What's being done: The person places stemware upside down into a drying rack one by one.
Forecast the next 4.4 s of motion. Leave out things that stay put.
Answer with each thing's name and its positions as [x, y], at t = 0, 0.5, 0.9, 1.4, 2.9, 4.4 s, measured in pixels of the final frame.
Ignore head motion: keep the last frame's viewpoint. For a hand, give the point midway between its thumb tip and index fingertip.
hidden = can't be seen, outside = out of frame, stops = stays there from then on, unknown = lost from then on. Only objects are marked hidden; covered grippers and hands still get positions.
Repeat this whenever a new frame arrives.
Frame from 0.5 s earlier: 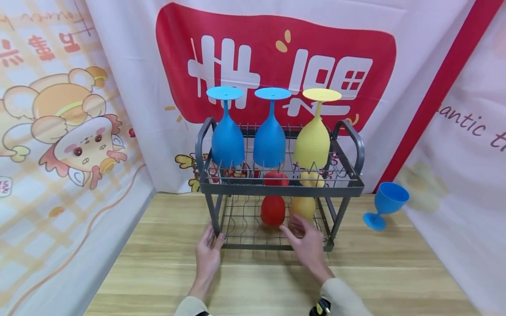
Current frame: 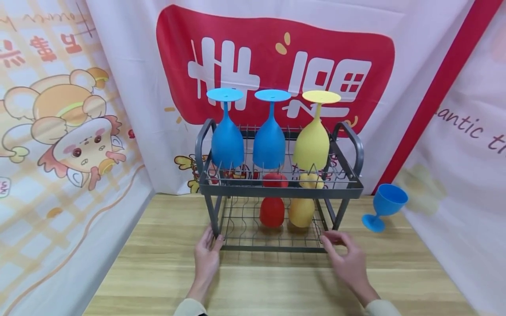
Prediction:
blue plastic goblet: [386, 205] [386, 205] [386, 205] [387, 205] [375, 220] [308, 247]
right hand: [320, 233] [377, 225] [391, 218] [385, 205] [374, 214] [293, 247]

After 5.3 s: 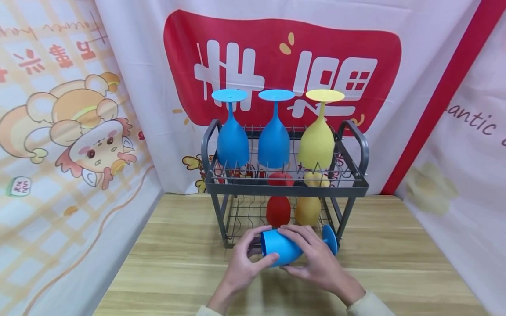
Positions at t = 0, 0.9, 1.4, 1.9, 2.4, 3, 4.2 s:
blue plastic goblet: [291, 245] [278, 240] [270, 242] [270, 241] [259, 233] [252, 215] [249, 206]
left hand: [268, 237] [269, 244] [269, 247] [231, 233] [225, 229] stops
right hand: [275, 250] [280, 248] [266, 246] [268, 243] [258, 236] [249, 217] [248, 210]

